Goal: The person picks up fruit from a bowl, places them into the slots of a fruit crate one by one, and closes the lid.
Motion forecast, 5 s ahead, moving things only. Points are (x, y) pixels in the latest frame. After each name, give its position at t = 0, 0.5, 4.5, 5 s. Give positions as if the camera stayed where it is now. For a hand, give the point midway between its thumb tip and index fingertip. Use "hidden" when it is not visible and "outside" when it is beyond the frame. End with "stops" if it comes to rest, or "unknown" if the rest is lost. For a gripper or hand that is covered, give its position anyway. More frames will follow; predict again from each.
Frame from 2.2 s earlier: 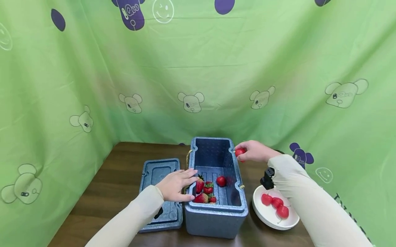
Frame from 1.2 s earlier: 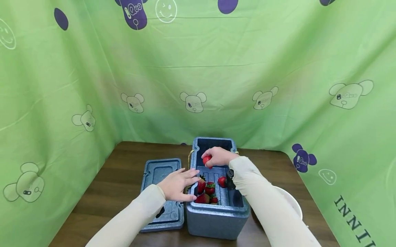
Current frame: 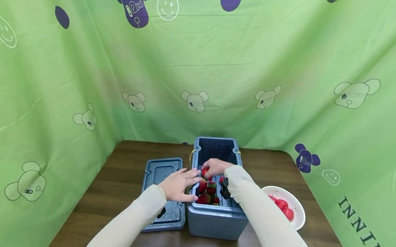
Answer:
red cherry: (205, 173) (201, 193) stops
right hand: (214, 175) (219, 168) unknown

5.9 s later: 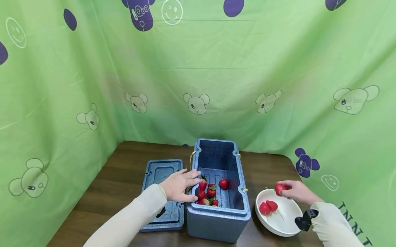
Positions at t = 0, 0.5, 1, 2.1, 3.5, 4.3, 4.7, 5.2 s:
red cherry: (281, 189) (281, 179) (266, 169) (226, 155) (210, 168) (211, 174) (211, 180) (226, 198)
right hand: (290, 189) (288, 179) (273, 168) (233, 155) (218, 170) (219, 177) (220, 177) (223, 167)

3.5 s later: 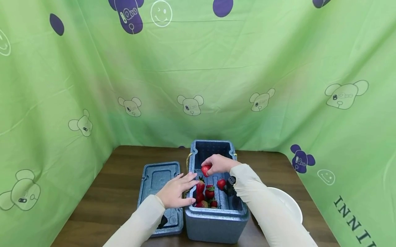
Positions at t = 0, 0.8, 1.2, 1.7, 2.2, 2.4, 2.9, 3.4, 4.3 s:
red cherry: (207, 170) (208, 177) (208, 182) (223, 199) stops
right hand: (215, 171) (216, 178) (217, 178) (220, 168) (237, 161) (247, 161) (275, 166) (278, 179) (273, 200)

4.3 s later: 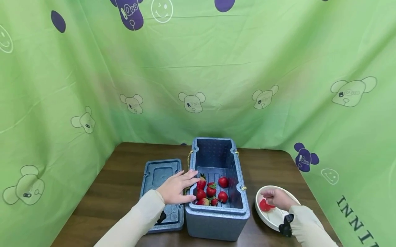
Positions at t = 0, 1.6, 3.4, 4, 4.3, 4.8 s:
red cherry: (264, 205) (267, 204) (240, 154) (213, 158) (211, 163) (207, 171)
right hand: (274, 199) (276, 208) (251, 158) (223, 160) (220, 165) (217, 173)

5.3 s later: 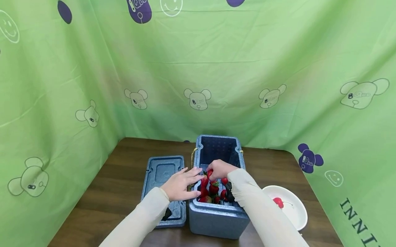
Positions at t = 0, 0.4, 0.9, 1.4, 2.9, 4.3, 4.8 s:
red cherry: (210, 174) (212, 181) (215, 185) stops
red cherry: (278, 202) (278, 202) (278, 202) (278, 202) (278, 202) (278, 202) (279, 215)
right hand: (219, 176) (218, 177) (222, 163) (229, 158) (294, 179) (284, 204) (281, 210)

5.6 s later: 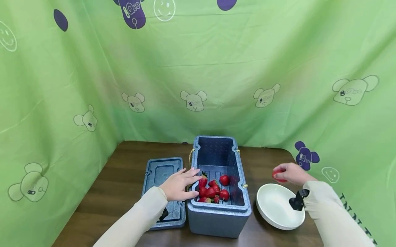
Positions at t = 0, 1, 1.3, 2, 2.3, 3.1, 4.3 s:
red cherry: (280, 176) (256, 147) (232, 148) (215, 156) (214, 167) (214, 177) hidden
right hand: (284, 176) (262, 148) (240, 149) (222, 158) (221, 169) (222, 179) (194, 159)

